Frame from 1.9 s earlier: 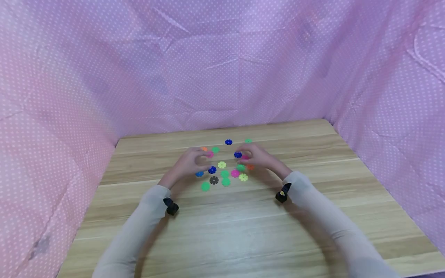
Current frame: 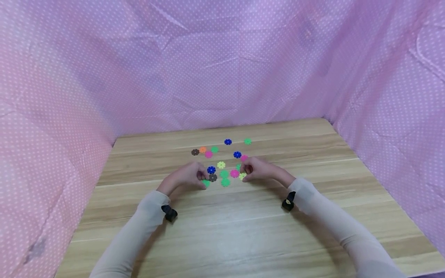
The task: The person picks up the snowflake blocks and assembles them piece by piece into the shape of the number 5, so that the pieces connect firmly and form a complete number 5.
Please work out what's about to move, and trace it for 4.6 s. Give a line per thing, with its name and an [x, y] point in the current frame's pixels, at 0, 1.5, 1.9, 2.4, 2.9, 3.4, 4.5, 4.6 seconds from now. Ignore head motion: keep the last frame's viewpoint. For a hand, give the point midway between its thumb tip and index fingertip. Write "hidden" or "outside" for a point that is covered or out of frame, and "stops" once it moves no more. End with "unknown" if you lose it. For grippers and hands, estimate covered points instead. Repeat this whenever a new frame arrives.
yellow snowflake block: [243, 176] [229, 141] [229, 138] [229, 137] [228, 137] [227, 137] [233, 137] [237, 135]
green snowflake block: [206, 184] [216, 143] [219, 136] [221, 138] [222, 140] [221, 139] [228, 139] [234, 137]
left hand: [205, 187] [213, 142] [216, 136] [220, 139] [219, 139] [219, 139] [220, 147] [222, 155]
right hand: [241, 178] [228, 140] [228, 136] [228, 135] [227, 137] [226, 136] [232, 135] [235, 133]

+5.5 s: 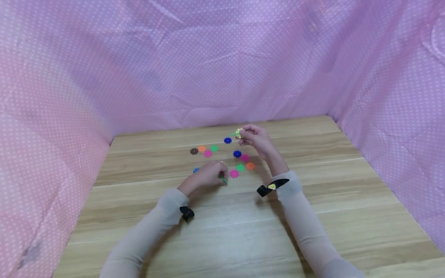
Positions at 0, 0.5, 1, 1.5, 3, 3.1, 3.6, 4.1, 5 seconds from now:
green snowflake block: [237, 135] [233, 135] [228, 135] [227, 135] [225, 136] [226, 136] [229, 138] stops
green snowflake block: [225, 181] [222, 143] [219, 135] [217, 135] [218, 135] [218, 135] [220, 137] [222, 140] [222, 140]
left hand: [225, 186] [222, 146] [218, 134] [217, 134] [217, 135] [217, 135] [219, 137] [221, 140] [218, 137]
right hand: [238, 132] [236, 131] [232, 131] [231, 132] [228, 134] [226, 134] [226, 138] stops

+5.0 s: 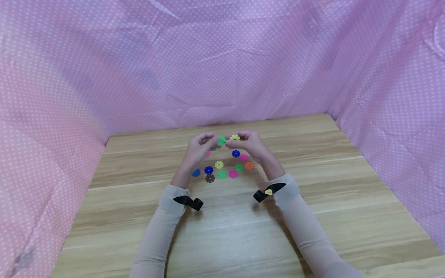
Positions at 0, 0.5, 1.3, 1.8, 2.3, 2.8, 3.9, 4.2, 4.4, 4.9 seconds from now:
yellow snowflake block: [235, 138] [240, 135] [245, 137] [247, 137] [248, 136] [247, 136] [249, 131] [247, 131] stops
green snowflake block: [229, 140] [233, 136] [237, 138] [239, 138] [241, 138] [240, 138] [241, 132] stops
green snowflake block: [221, 141] [226, 136] [230, 139] [232, 140] [234, 139] [233, 139] [234, 133] [233, 132] stops
pink snowflake block: [232, 174] [232, 174] [232, 174] [234, 175] [234, 174] [233, 175] [224, 134] stops
left hand: [216, 137] [219, 151] [232, 176] [233, 177] [235, 176] [233, 178] [221, 132] stops
right hand: [225, 140] [230, 136] [235, 138] [238, 138] [239, 137] [238, 138] [239, 131] [237, 131] [237, 131] [232, 133]

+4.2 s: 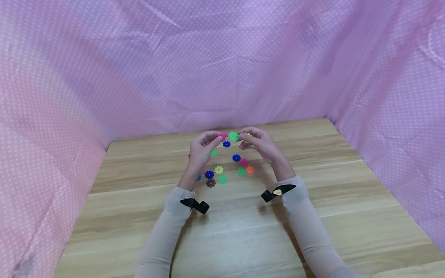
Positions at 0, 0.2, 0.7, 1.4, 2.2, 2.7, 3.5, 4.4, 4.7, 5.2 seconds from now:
pink snowflake block: [223, 136] [223, 136] [222, 138] [223, 138] [224, 145] [223, 144] [228, 141] [228, 140] [229, 137] [230, 137]
green snowflake block: [222, 179] [222, 179] [222, 179] [222, 179] [222, 179] [222, 179] [222, 179] [222, 159] [218, 138] [222, 136]
left hand: [220, 136] [220, 137] [220, 138] [221, 140] [224, 148] [222, 145] [224, 176] [225, 162] [217, 137] [224, 136]
right hand: [238, 135] [238, 135] [233, 137] [231, 139] [229, 146] [227, 144] [232, 141] stops

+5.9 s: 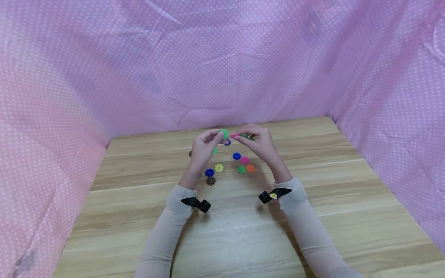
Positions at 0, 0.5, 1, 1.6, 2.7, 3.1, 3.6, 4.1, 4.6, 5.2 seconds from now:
yellow snowflake block: [253, 137] [251, 138] [249, 140] [250, 140] [250, 140] [248, 140] [249, 139] [252, 141] [255, 152] [256, 152]
green snowflake block: [249, 137] [248, 137] [246, 139] [247, 139] [246, 139] [245, 140] [247, 139] [248, 141] [252, 152] [253, 151]
pink snowflake block: [234, 137] [233, 137] [233, 138] [233, 140] [233, 141] [232, 141] [232, 141] [235, 142] [239, 153] [240, 153]
green snowflake block: [224, 134] [224, 135] [225, 136] [227, 139] [225, 140] [225, 140] [224, 139] [226, 142] [232, 154] [232, 154]
left hand: [223, 133] [223, 134] [224, 135] [225, 137] [224, 139] [223, 140] [219, 135] [206, 149] [209, 180] [209, 188]
right hand: [233, 137] [231, 138] [228, 139] [230, 141] [229, 142] [228, 142] [230, 140] [232, 143] [237, 155] [238, 154]

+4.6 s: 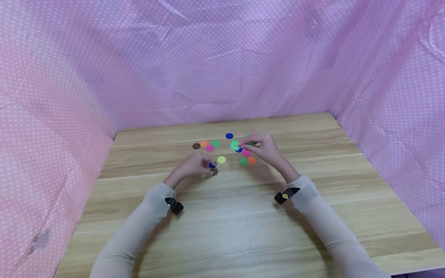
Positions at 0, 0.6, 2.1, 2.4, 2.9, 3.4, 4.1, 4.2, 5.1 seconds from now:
yellow snowflake block: [257, 144] [258, 144] [252, 134] [252, 135] [251, 136] [252, 146] [252, 160] [251, 166] [246, 184]
green snowflake block: [254, 144] [255, 143] [248, 134] [249, 135] [249, 136] [248, 144] [247, 155] [247, 160] [244, 177]
green snowflake block: hidden hidden hidden hidden hidden hidden [243, 149] [243, 154] [241, 170]
pink snowflake block: [241, 145] [242, 145] [237, 129] [237, 130] [236, 130] [236, 134] [239, 144] [239, 149] [238, 162]
green snowflake block: [235, 145] [235, 145] [231, 126] [232, 127] [231, 128] [231, 129] [234, 138] [234, 143] [235, 157]
brown snowflake block: [214, 172] [215, 176] [226, 131] [226, 131] [226, 132] [227, 133] [229, 141] [229, 145] [231, 157]
left hand: [212, 171] [213, 178] [226, 133] [226, 133] [226, 134] [227, 136] [229, 144] [229, 148] [231, 160]
right hand: [239, 147] [241, 146] [235, 130] [235, 131] [234, 132] [232, 130] [236, 137] [235, 142] [235, 159]

